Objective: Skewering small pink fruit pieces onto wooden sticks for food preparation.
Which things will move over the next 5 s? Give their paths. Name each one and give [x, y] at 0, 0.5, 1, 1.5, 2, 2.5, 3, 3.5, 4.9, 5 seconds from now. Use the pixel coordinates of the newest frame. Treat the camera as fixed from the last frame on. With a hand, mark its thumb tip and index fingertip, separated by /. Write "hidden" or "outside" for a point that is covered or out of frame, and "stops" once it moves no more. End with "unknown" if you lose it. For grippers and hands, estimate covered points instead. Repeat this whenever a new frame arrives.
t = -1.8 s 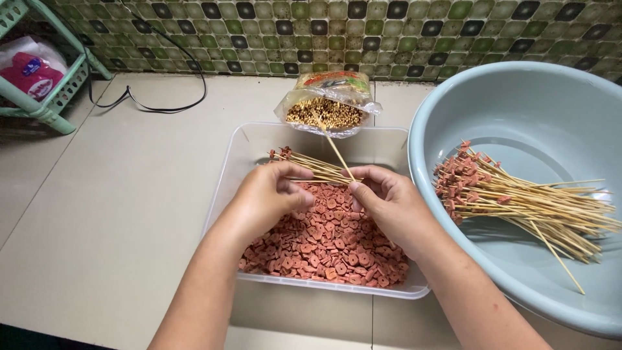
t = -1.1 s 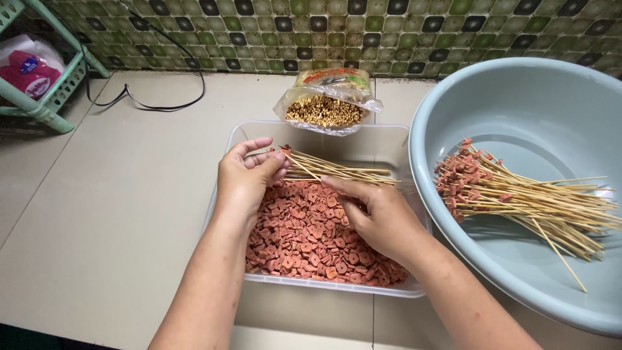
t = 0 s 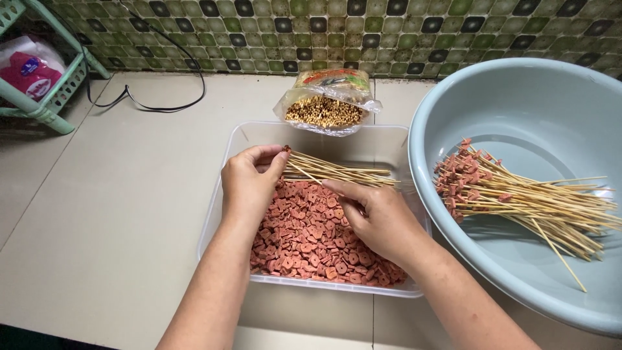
wooden skewer: [326, 187] [326, 186] [326, 185] [325, 186] [325, 186] [325, 187] [330, 166] hidden hidden hidden
left hand: [282, 159]/[278, 151] [282, 162]/[282, 154] [281, 158]/[282, 150] [280, 158]/[281, 152] [281, 160]/[283, 154] [279, 161]/[282, 155] [278, 158]/[273, 144] [297, 172]/[284, 154] [296, 113]/[294, 114] [297, 111]/[293, 112]
right hand: [352, 205]/[333, 187] [352, 207]/[332, 187] [353, 207]/[332, 186] [352, 208]/[331, 189] [351, 209]/[332, 189] [352, 206]/[333, 185] [359, 197]/[352, 174] [358, 216]/[358, 183] [355, 215]/[352, 186] [355, 214]/[351, 187]

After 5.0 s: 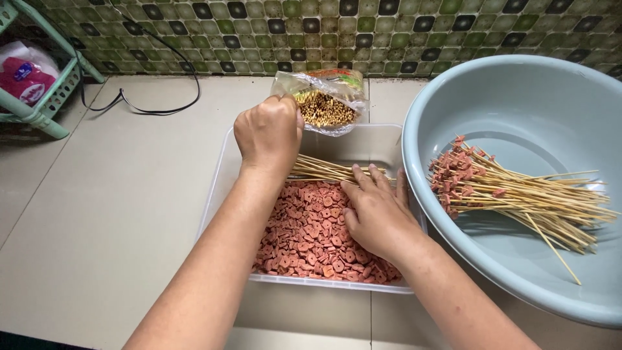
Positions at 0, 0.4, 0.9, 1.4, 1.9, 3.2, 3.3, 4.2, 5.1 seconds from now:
wooden skewer: hidden hidden [352, 185] [356, 184] [355, 186] [355, 187] [354, 186] [354, 188] [329, 186]
left hand: [291, 112]/[288, 113] [335, 108]/[337, 103] [379, 233]/[376, 233] [290, 224]/[294, 208] [279, 239]/[274, 212] [263, 229]/[269, 223] [260, 229]/[268, 224] [273, 236]/[279, 235] [282, 157]/[283, 148]
right hand: [350, 213]/[346, 186] [348, 192]/[337, 172] [353, 175]/[341, 155] [353, 184]/[342, 167] [353, 186]/[340, 171] [351, 186]/[338, 171] [351, 187]/[338, 172] [352, 186]/[338, 172] [343, 199]/[322, 180]

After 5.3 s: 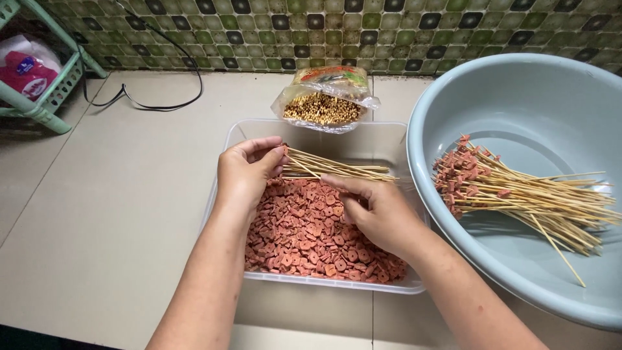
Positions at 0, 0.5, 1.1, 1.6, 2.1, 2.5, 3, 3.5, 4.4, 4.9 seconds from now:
wooden skewer: [328, 183] [328, 183] [329, 183] [330, 182] [332, 182] [331, 184] [327, 174] [326, 151] hidden hidden
left hand: [281, 152]/[277, 141] [283, 152]/[276, 143] [287, 157]/[288, 143] [287, 158]/[288, 150] [292, 161]/[295, 150] [292, 162]/[293, 153] [274, 155]/[273, 147] [280, 154]/[273, 141] [309, 115]/[306, 105] [312, 117]/[309, 116]
right hand: [347, 203]/[325, 183] [348, 202]/[327, 180] [353, 200]/[330, 180] [356, 199]/[333, 180] [355, 199]/[334, 180] [352, 199]/[330, 179] [359, 192]/[337, 187] [362, 199]/[353, 169] [356, 200]/[349, 172] [354, 198]/[345, 172]

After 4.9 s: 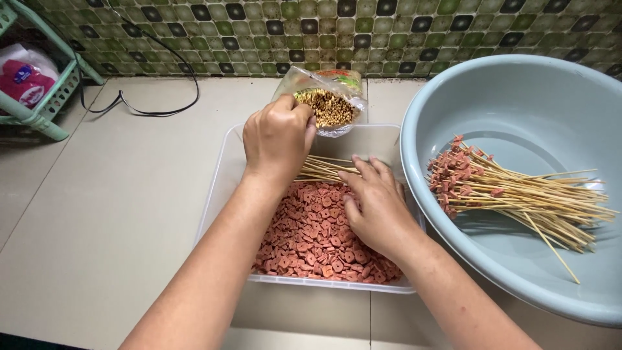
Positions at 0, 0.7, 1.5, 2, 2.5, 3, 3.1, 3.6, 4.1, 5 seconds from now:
wooden skewer: hidden [352, 174] [352, 187] [351, 188] [352, 188] [348, 195] [347, 197] [333, 193] stops
left hand: [309, 119]/[305, 118] [367, 206]/[377, 195] [338, 246]/[339, 227] [297, 245]/[299, 239] [306, 218]/[313, 214] [299, 152]/[307, 143] [304, 149]/[309, 140] [288, 147]/[284, 134] [289, 151]/[288, 140] [294, 154]/[290, 145]
right hand: [351, 199]/[342, 174] [359, 197]/[339, 164] [347, 185]/[335, 171] [346, 186]/[333, 174] [350, 183]/[336, 162] [340, 191]/[328, 160] [339, 195]/[329, 156] [346, 208]/[322, 181] [348, 203]/[331, 181] [349, 203]/[333, 180]

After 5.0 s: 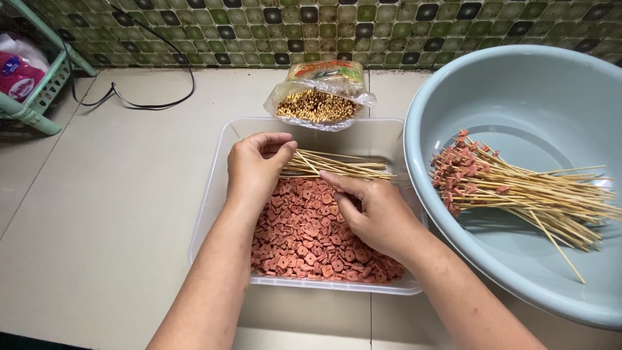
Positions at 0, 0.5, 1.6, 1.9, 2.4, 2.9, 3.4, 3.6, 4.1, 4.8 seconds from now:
wooden skewer: [331, 186] [333, 186] [334, 186] [332, 185] [330, 186] [327, 176] [327, 175] [326, 174] [326, 166] [322, 148]
small pink fruit slice: [294, 145] [295, 145] [299, 148] [296, 146] [293, 144] [283, 140] [283, 140] [280, 139] [280, 141] hidden
left hand: [291, 151]/[288, 141] [292, 151]/[291, 143] [294, 155]/[296, 148] [291, 151]/[293, 145] [288, 151]/[291, 145] [278, 146]/[278, 140] [276, 146]/[276, 141] [274, 145]/[274, 140] [275, 148]/[275, 142] [282, 159]/[266, 143]
right hand: [348, 201]/[331, 177] [346, 198]/[330, 177] [346, 199]/[328, 176] [346, 198]/[328, 177] [343, 201]/[322, 176] [351, 196]/[331, 175] [353, 196]/[330, 179] [358, 198]/[330, 176] [366, 189]/[340, 188] [359, 198]/[352, 166]

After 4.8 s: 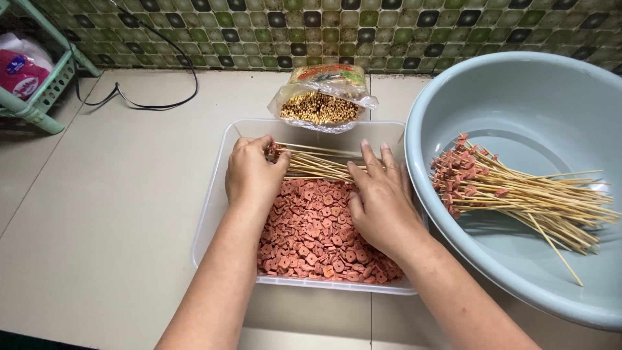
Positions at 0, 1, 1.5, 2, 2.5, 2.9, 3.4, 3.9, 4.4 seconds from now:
wooden skewer: hidden hidden hidden hidden [361, 155] [353, 194] [356, 182] stops
left hand: [283, 159]/[268, 143] [309, 113]/[304, 102] [310, 101]/[304, 93] [313, 87]/[312, 89] [376, 122]/[372, 144] [376, 197]/[370, 201] [352, 236]/[348, 228] [343, 245]/[343, 236] [339, 235]/[342, 229]
right hand: [359, 198]/[353, 167] [356, 197]/[349, 168] [355, 196]/[347, 169] [356, 192]/[345, 167] [370, 166]/[353, 147] [362, 172]/[347, 153] [351, 179]/[340, 163] stops

